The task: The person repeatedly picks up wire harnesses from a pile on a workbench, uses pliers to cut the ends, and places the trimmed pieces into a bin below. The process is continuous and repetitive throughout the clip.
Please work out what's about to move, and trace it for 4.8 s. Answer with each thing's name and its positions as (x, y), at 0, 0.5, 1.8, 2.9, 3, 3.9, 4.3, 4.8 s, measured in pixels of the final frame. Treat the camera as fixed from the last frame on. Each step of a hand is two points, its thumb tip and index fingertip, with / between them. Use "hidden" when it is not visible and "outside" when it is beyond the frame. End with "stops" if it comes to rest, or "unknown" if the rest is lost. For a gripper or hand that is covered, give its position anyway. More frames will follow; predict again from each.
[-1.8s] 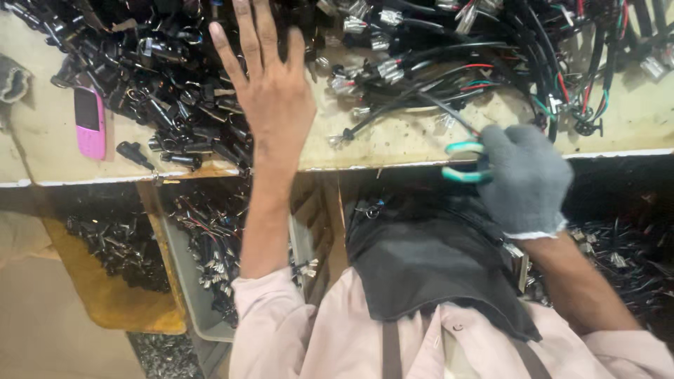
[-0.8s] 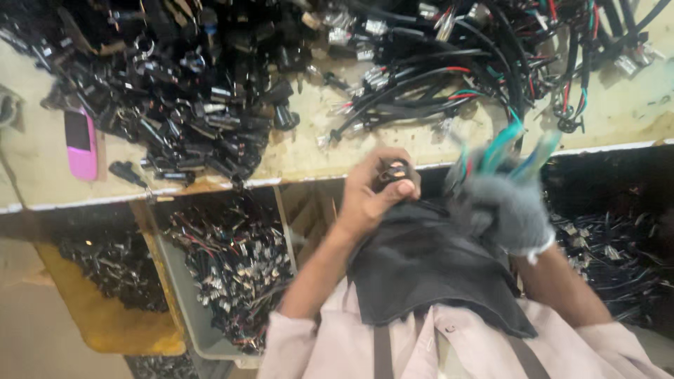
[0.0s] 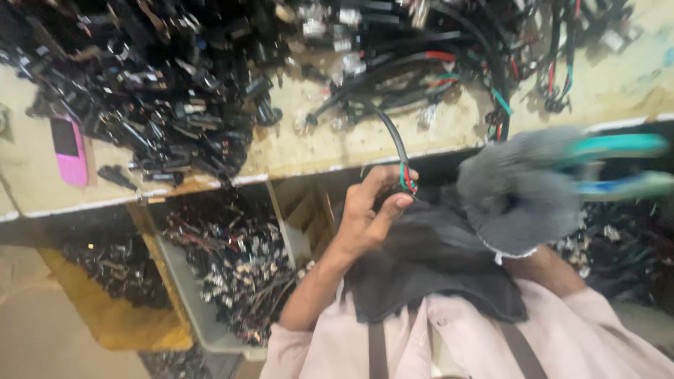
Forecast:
teal-handled pliers: (600, 168) (553, 150) (436, 119) (438, 173) (446, 183) (554, 99) (480, 123) (487, 99)
black wire harness: (388, 126) (388, 128) (456, 201) hidden hidden hidden hidden hidden
black ignition lock barrel: hidden hidden (370, 163) (383, 185) (385, 189) (372, 215) hidden hidden
black wire harness: hidden hidden (383, 104) (355, 129) (350, 139) (439, 216) (445, 202) (445, 202)
left hand: (413, 198)/(409, 176) (412, 218)/(407, 190) (361, 172)/(363, 142) (394, 188)/(388, 175) (390, 187)/(388, 169) (362, 192)/(367, 179) (284, 100)/(274, 81) (444, 112)/(462, 77)
right hand: (461, 192)/(460, 170) (472, 165)/(471, 146) (438, 118)/(439, 93) (423, 195)/(423, 178) (438, 185)/(441, 168) (532, 85)/(545, 68) (505, 104)/(510, 89) (492, 112)/(512, 89)

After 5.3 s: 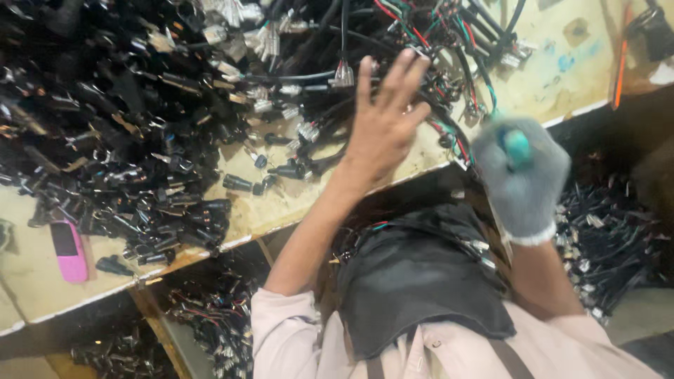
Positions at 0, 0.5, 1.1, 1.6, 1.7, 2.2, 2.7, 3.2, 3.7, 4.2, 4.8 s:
teal-handled pliers: (514, 145) (416, 179) (622, 31) hidden hidden hidden (438, 174) (403, 146) (406, 143) (402, 238) (556, 177)
black wire harness: hidden (390, 96) (349, 143) (349, 143) (349, 143) (349, 143) hidden hidden hidden hidden hidden
black ignition lock barrel: (239, 184) (239, 184) (239, 191) (237, 198) (248, 208) (358, 196) (221, 187) (331, 197) (363, 215) (375, 215) (386, 226)
black wire harness: hidden hidden hidden hidden hidden hidden (350, 149) (343, 139) (368, 113) (334, 188) (326, 207)
left hand: (417, 112)/(412, 103) (349, 148)/(348, 114) (257, 196)/(247, 178) (258, 194)/(226, 188) (266, 214)/(231, 203) (377, 190)/(367, 168) (219, 184)/(222, 169) (347, 192)/(340, 177) (371, 218)/(372, 196) (383, 212)/(387, 198) (396, 228)/(396, 213)
right hand: (482, 130)/(483, 136) (386, 144)/(394, 109) (551, 47)/(558, 33) unknown

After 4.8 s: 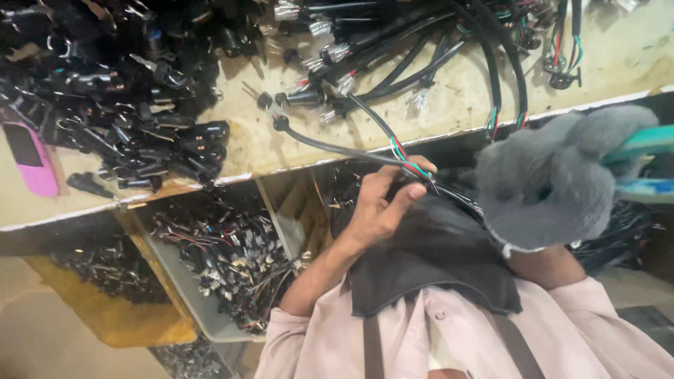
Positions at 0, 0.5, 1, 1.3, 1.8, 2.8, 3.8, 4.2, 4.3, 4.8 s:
teal-handled pliers: (637, 166) (430, 177) (620, 74) (424, 155) (419, 124) (509, 88) (453, 74) (412, 28) (526, 27) (420, 95)
black wire harness: (342, 151) (354, 131) (434, 93) hidden hidden hidden hidden hidden hidden hidden
black ignition lock barrel: (302, 97) (302, 97) (302, 97) (302, 97) (277, 111) (389, 200) hidden hidden hidden hidden
black wire harness: (374, 116) (374, 116) (374, 116) (391, 96) (388, 80) (365, 114) (426, 180) hidden hidden hidden
black ignition lock barrel: hidden hidden hidden hidden hidden hidden hidden (232, 109) (288, 160) (378, 170)
left hand: (419, 189)/(421, 170) (425, 182)/(432, 158) (444, 197)/(470, 154) (399, 197)/(410, 178) (313, 129)/(293, 104) (403, 204)/(394, 180) (240, 41)/(216, 36) (224, 134)/(236, 91) (287, 160)/(289, 128) (391, 177)/(394, 150)
right hand: (476, 160)/(476, 155) (442, 165)/(450, 131) (539, 72)/(543, 76) (439, 151)/(447, 136) (438, 119)/(433, 98) (422, 146)/(420, 131) (463, 68)/(472, 46) (414, 18)/outside (456, 36)/(474, 5) (438, 82)/(443, 59)

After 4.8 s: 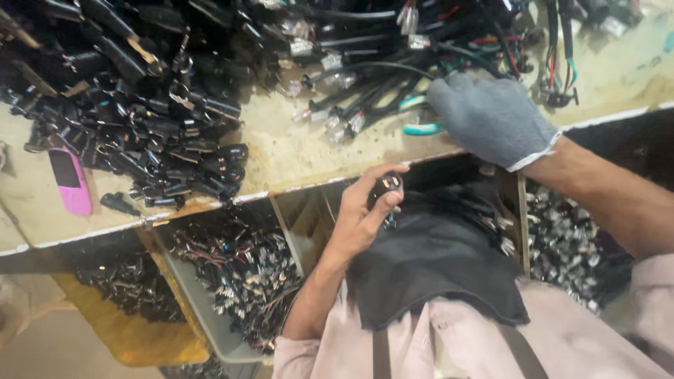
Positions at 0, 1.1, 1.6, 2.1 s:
teal-handled pliers: (424, 117) (470, 108) (505, 76) (454, 144)
black ignition lock barrel: (386, 188) (384, 220) hidden hidden
black wire harness: (395, 66) (438, 205) hidden hidden
black ignition lock barrel: hidden hidden (250, 80) (226, 91)
black wire harness: hidden (451, 61) (414, 76) (418, 65)
left hand: (399, 195)/(401, 169) (357, 170)/(355, 156) (259, 66)/(257, 53) (253, 99)/(244, 81)
right hand: (441, 105)/(444, 84) (476, 95)/(495, 85) (480, 75)/(484, 64) (463, 134)/(466, 120)

